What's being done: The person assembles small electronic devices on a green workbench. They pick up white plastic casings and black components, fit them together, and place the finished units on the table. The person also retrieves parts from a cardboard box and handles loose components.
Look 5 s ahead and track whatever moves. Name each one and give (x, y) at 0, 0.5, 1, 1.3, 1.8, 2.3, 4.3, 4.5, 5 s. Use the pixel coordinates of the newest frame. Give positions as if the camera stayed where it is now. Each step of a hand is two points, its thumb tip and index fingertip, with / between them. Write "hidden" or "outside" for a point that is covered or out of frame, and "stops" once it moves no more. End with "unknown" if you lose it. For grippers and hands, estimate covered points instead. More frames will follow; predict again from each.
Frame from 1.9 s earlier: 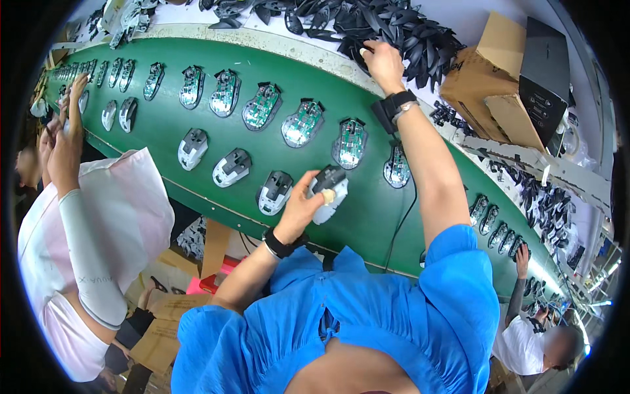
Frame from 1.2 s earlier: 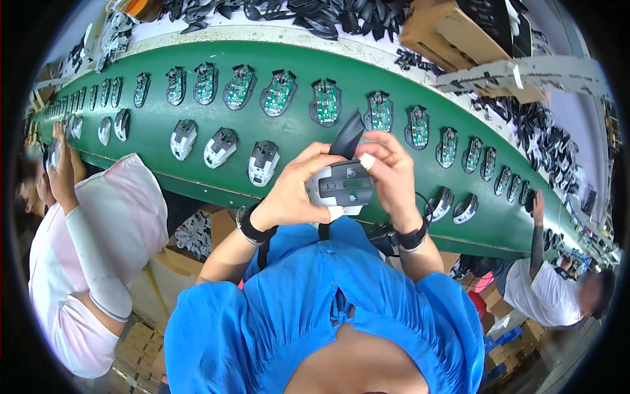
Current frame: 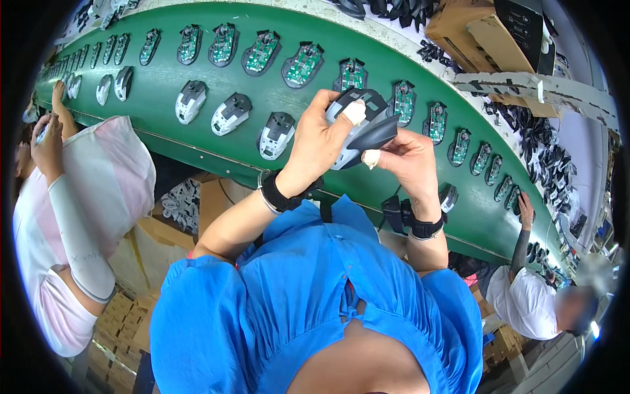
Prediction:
white and grey mouse shell: (354, 128) (363, 126) (367, 175) (369, 178) (423, 164) (453, 201) (453, 201) hidden hidden
white and grey mouse shell: (277, 135) (277, 135) (277, 135) (277, 135) (277, 135) (280, 132) (292, 124) (294, 121) (294, 114)
curved black side panel: (375, 135) (384, 121) (374, 196) hidden hidden hidden hidden hidden hidden
left hand: (355, 111)/(346, 104) (366, 162)/(349, 106) (351, 211)/(353, 135) (369, 202)/(360, 147) (336, 163)/(343, 122) (288, 146)/(266, 120) (285, 98)/(290, 96) (290, 99)/(291, 93) (299, 104)/(291, 85)
right hand: (366, 154)/(369, 146) (373, 141)/(372, 123) (372, 199)/(380, 124) (371, 190)/(370, 132) (423, 159)/(442, 156) (424, 98)/(441, 91) (322, 135)/(323, 121) (319, 136)/(331, 130) (325, 130)/(332, 117)

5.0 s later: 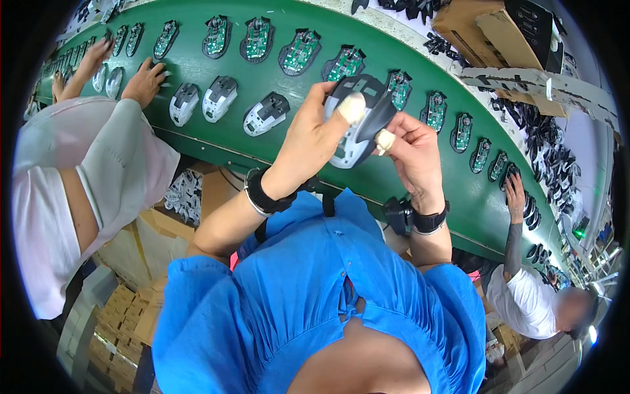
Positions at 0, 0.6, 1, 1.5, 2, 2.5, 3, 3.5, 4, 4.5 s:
white and grey mouse shell: (352, 120) (364, 142) (346, 212) (395, 148) (402, 143) (443, 184) stops
white and grey mouse shell: (266, 113) (266, 113) (266, 113) (266, 113) (266, 113) (268, 113) (272, 116) (274, 118) (291, 112) (287, 108)
curved black side panel: (376, 120) (383, 162) hidden hidden hidden hidden hidden hidden hidden hidden
curved black side panel: hidden hidden hidden hidden hidden hidden (339, 2) (331, 124) (318, 103) (313, 108)
left hand: (360, 112)/(343, 90) (353, 188)/(352, 115) (341, 247)/(349, 179) (377, 172)/(386, 131) (360, 168)/(367, 139) (271, 129)/(251, 99) (276, 130)/(263, 106) (268, 107)/(278, 100) (278, 92)/(289, 88) (280, 92)/(286, 81)
right hand: (379, 137)/(383, 125) (364, 181)/(368, 158) (360, 252)/(360, 165) (391, 146)/(408, 130) (392, 148)/(424, 134) (372, 43)/(385, 35) (346, 12)/(350, 6) (341, 139)/(343, 120) (325, 121)/(329, 113) (310, 131)/(316, 124)

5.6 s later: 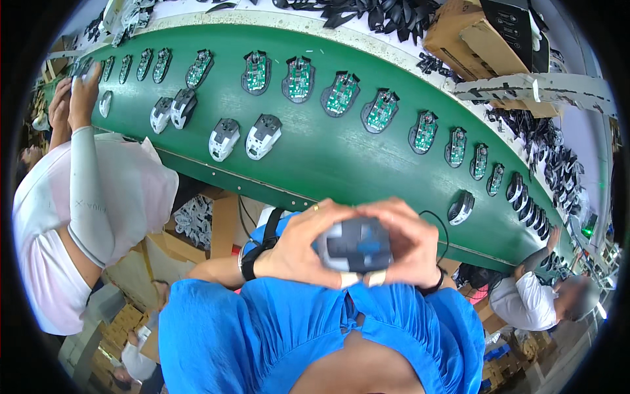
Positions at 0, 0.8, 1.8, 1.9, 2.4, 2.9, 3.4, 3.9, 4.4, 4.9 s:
white and grey mouse shell: (352, 246) (434, 207) stops
white and grey mouse shell: (263, 136) (263, 136) (290, 146) (288, 150) (297, 151) (288, 152) (282, 157) (269, 216) (351, 165) (390, 179)
curved black side panel: hidden hidden (354, 152) (353, 154) (340, 141) (329, 146) (332, 147) hidden hidden hidden
left hand: (353, 274)/(360, 211) (302, 155)/(279, 121) (286, 139)/(291, 129) (286, 143)/(289, 132) (288, 130)/(302, 127) (294, 134)/(301, 122) (315, 179)/(301, 136) (304, 248)/(311, 184) (355, 189)/(357, 150) (240, 149)/(216, 125)
right hand: (364, 272)/(371, 207) (436, 158)/(463, 153) (366, 172)/(367, 155) (363, 171)/(367, 152) (344, 156)/(343, 148) (326, 171)/(332, 164) (323, 171)/(327, 153) (317, 242)/(319, 170) (367, 164)/(373, 152) (418, 144)/(431, 134)

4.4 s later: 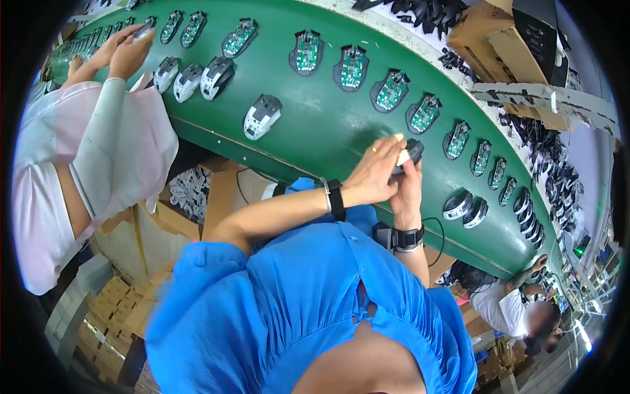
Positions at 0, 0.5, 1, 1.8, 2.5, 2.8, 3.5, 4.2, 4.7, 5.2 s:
white and grey mouse shell: (407, 156) (444, 172) stops
white and grey mouse shell: (262, 116) (264, 113) (273, 124) (350, 94) (342, 91) (348, 86) (391, 143) (433, 185) stops
white and grey mouse shell with black side: (217, 77) (217, 77) (217, 77) (217, 77) (217, 77) (217, 77) (217, 77) (232, 79) (235, 96) (256, 91)
curved black side panel: hidden hidden (361, 5) (379, 97) (367, 90) (373, 96) hidden hidden hidden hidden
curved black side panel: hidden hidden hidden hidden hidden hidden hidden hidden (406, 19) (417, 26)
left hand: (394, 179)/(400, 142) (276, 128)/(255, 100) (277, 139)/(262, 114) (339, 69)/(339, 71) (354, 124)/(333, 85) (348, 130)/(334, 79) (380, 169)/(381, 125) (239, 93)/(218, 73) (246, 106)/(225, 91) (271, 92)/(249, 90)
right hand: (405, 157)/(409, 147) (445, 144)/(457, 137) (365, 13)/(367, 4) (378, 112)/(378, 99) (364, 108)/(370, 99) (368, 112)/(369, 97) (383, 147)/(403, 129) (401, 35)/(412, 26) (406, 8)/(411, 9) (411, 13)/(414, 10)

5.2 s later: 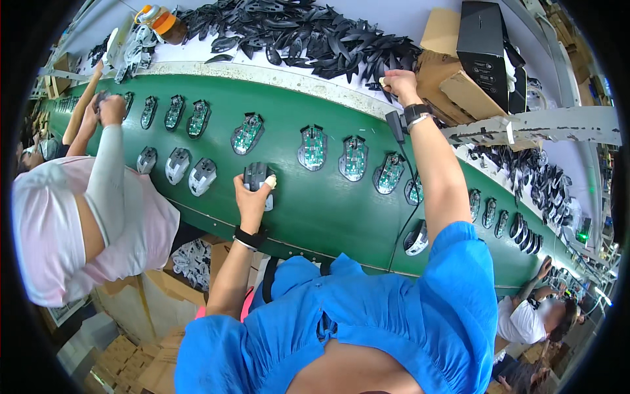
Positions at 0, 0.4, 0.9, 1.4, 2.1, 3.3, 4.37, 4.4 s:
white and grey mouse shell with black side: (258, 182) (288, 182) (304, 196) (327, 198) (374, 237) stops
white and grey mouse shell: (203, 176) (203, 176) (203, 176) (203, 176) (207, 175) (305, 240) (298, 260) (298, 270)
curved black side panel: (387, 91) (360, 126) (359, 179) (372, 203) (356, 209) (329, 227) (320, 270) (317, 282)
left hand: (270, 180)/(251, 178) (280, 161)/(287, 159) (302, 166)/(308, 162) (335, 201)/(332, 174) (233, 178)/(206, 159) (305, 202)/(313, 199) (299, 287)/(302, 232) (298, 299)/(303, 241)
right hand: (380, 79)/(382, 75) (365, 137)/(365, 132) (359, 198)/(356, 180) (375, 214)/(373, 205) (356, 222)/(361, 217) (331, 245)/(336, 237) (321, 275)/(317, 217) (321, 292)/(311, 224)

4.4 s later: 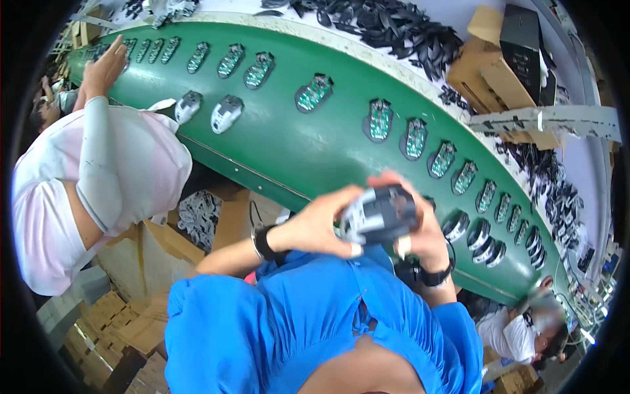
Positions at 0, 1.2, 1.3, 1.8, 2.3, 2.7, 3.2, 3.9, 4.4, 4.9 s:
white and grey mouse shell: (377, 215) (393, 186) (394, 186) (403, 183) (452, 200) hidden hidden (450, 207) stops
white and grey mouse shell: (226, 114) (226, 114) (226, 114) (226, 114) (226, 114) (238, 120) (309, 127) (359, 179) (335, 137) (335, 141)
curved black side panel: hidden hidden hidden hidden hidden (417, 49) (413, 72) (387, 120) (362, 137) (353, 140)
left hand: (363, 250)/(374, 192) (371, 199)/(373, 171) (368, 202)/(375, 175) (369, 208)/(380, 188) (251, 124)/(236, 100) (239, 130)/(227, 112) (305, 140)/(308, 106) (350, 198)/(368, 151) (331, 112)/(337, 112) (330, 121)/(330, 113)
right hand: (398, 240)/(387, 176) (389, 199)/(416, 192) (386, 193)/(413, 187) (388, 197)/(412, 182) (431, 179)/(447, 168) (411, 55)/(422, 50) (424, 73)/(422, 66) (398, 126)/(398, 121) (360, 154)/(367, 142) (349, 156)/(358, 149)

